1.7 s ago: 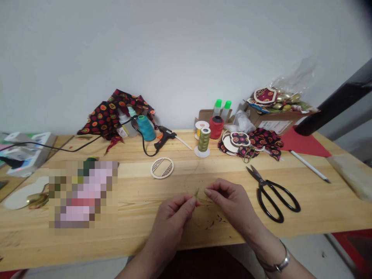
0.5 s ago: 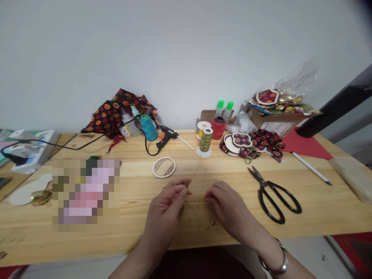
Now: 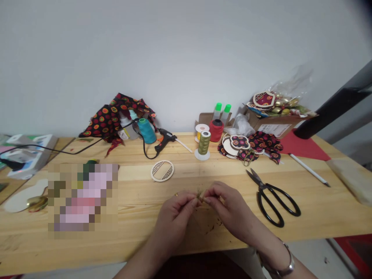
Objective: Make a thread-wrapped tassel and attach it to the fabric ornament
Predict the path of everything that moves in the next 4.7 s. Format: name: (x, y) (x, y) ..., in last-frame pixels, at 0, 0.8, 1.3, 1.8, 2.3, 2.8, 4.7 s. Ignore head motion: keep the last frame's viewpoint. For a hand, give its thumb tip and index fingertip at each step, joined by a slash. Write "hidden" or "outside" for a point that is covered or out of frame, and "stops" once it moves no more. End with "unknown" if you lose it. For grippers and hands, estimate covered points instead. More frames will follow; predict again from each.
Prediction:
olive green thread bundle: (199, 199) (181, 194) (181, 192) (180, 194) (194, 198) (195, 199) (188, 194)
left hand: (198, 200)/(203, 207) (183, 189)/(186, 194) (182, 187)/(185, 191) (180, 186)/(184, 187) (197, 196)/(202, 202) (196, 195)/(203, 207) (190, 193)/(193, 194)
right hand: (208, 196)/(205, 202) (193, 147)/(193, 138) (223, 100)/(221, 98) (254, 198)/(244, 187) (207, 197)/(202, 195) (206, 197)/(205, 208) (191, 194)/(180, 203)

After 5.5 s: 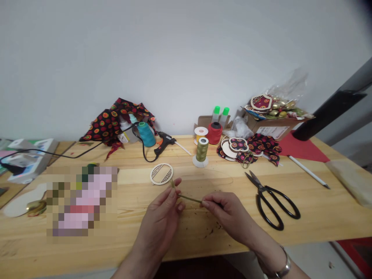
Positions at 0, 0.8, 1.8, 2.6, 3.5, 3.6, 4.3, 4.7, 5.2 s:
olive green thread bundle: (187, 198) (202, 208) (201, 204) (195, 201) (196, 194) (195, 193) (194, 192) (201, 191) (200, 198)
left hand: (177, 189)/(180, 186) (199, 212)/(210, 199) (191, 207)/(198, 208) (187, 186)/(191, 191) (194, 180)/(198, 183) (192, 179)/(196, 183) (187, 181)/(191, 181) (192, 192)/(197, 196) (193, 202)/(199, 211)
right hand: (203, 201)/(202, 213) (204, 207)/(207, 223) (211, 200)/(219, 214) (201, 204)/(205, 219) (204, 206)/(201, 215) (205, 204)/(201, 213) (205, 200)/(201, 207) (214, 186)/(211, 192) (212, 188)/(211, 195)

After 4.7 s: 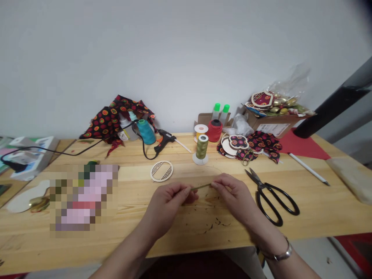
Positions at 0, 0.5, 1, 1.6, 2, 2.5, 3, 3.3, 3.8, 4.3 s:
olive green thread bundle: (201, 188) (200, 194) (198, 195) (197, 203) (197, 203) (198, 203) (200, 197) (202, 197) (203, 204) (199, 202)
left hand: (192, 188)/(197, 193) (193, 198)/(198, 207) (191, 198)/(191, 214) (197, 204)/(194, 224) (196, 204)/(195, 224) (198, 200)/(196, 221) (196, 201)/(201, 190) (192, 203)/(202, 195) (195, 202)/(201, 196) (187, 205)/(197, 203)
right hand: (213, 183)/(210, 189) (212, 185)/(210, 192) (214, 187)/(211, 192) (198, 208)/(187, 200) (204, 207)/(193, 210) (211, 204)/(202, 210) (208, 194)/(205, 204) (207, 196)/(204, 203) (207, 199)/(201, 206) (208, 201)/(200, 208)

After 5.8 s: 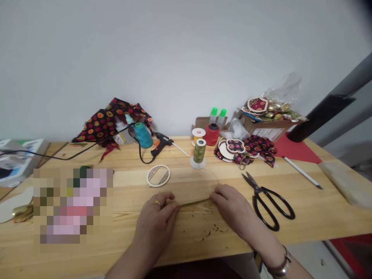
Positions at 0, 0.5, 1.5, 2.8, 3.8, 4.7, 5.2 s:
white spool of yellow cord: (198, 136) (198, 136) (198, 136) (232, 111) (281, 137) (215, 157) (216, 156)
short piece of yellow cord: hidden hidden hidden hidden (182, 178) (190, 194) (194, 202)
left hand: (175, 205)/(178, 207) (175, 208)/(177, 203) (179, 176)/(181, 163) (184, 182)/(187, 169) (177, 185)/(184, 189) unknown
right hand: (221, 199)/(211, 202) (244, 190)/(232, 175) (214, 126)/(207, 123) (239, 117)/(236, 89) (283, 143)/(293, 115) (215, 159)/(214, 147) (212, 194)/(196, 184)

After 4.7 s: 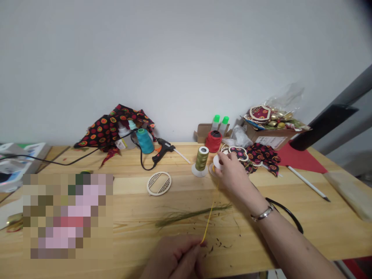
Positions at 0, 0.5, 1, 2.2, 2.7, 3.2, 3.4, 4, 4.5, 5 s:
black scissors: (272, 207) (272, 207) (272, 207) (272, 207) (272, 207) (272, 207) (272, 207) (269, 208) (265, 220) (231, 228)
short piece of yellow cord: (193, 205) (197, 214) (216, 187) (212, 186) (214, 187) (216, 189) (214, 189) (208, 188) (205, 182) (201, 180)
right hand: (218, 167)/(216, 155) (215, 205)/(200, 195) (219, 192)/(215, 193) (213, 187)/(212, 188) (214, 185)/(211, 181) (215, 182)/(214, 187) (236, 185)/(232, 185) (272, 215)/(269, 203) (262, 226)/(253, 216) (245, 223)/(221, 235)

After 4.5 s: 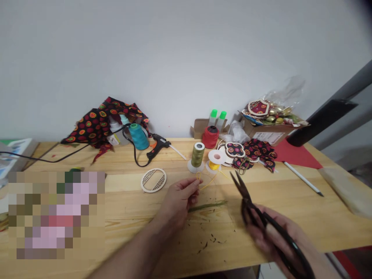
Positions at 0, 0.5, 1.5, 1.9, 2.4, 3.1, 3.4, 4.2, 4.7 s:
black scissors: (260, 219) (225, 228) (220, 222) (218, 217) (218, 215) (219, 218) (253, 211) (268, 204) (268, 204)
short piece of yellow cord: (200, 179) (196, 177) (196, 176) (198, 177) (205, 179) (201, 177) (196, 174) (216, 198) (202, 249)
left hand: (203, 181)/(203, 181) (200, 177)/(201, 180) (199, 177)/(201, 179) (202, 179)/(203, 180) (206, 181)/(207, 182) (204, 180)/(204, 180) (198, 175)/(196, 174) (215, 198)/(220, 201) (203, 252)/(207, 272)
right hand: (257, 223)/(248, 212) (239, 221)/(216, 232) (227, 210)/(201, 238) (224, 207)/(202, 231) (226, 202)/(203, 228) (223, 209)/(206, 233) (245, 216)/(248, 215) (227, 202)/(223, 194) (205, 242)/(203, 254)

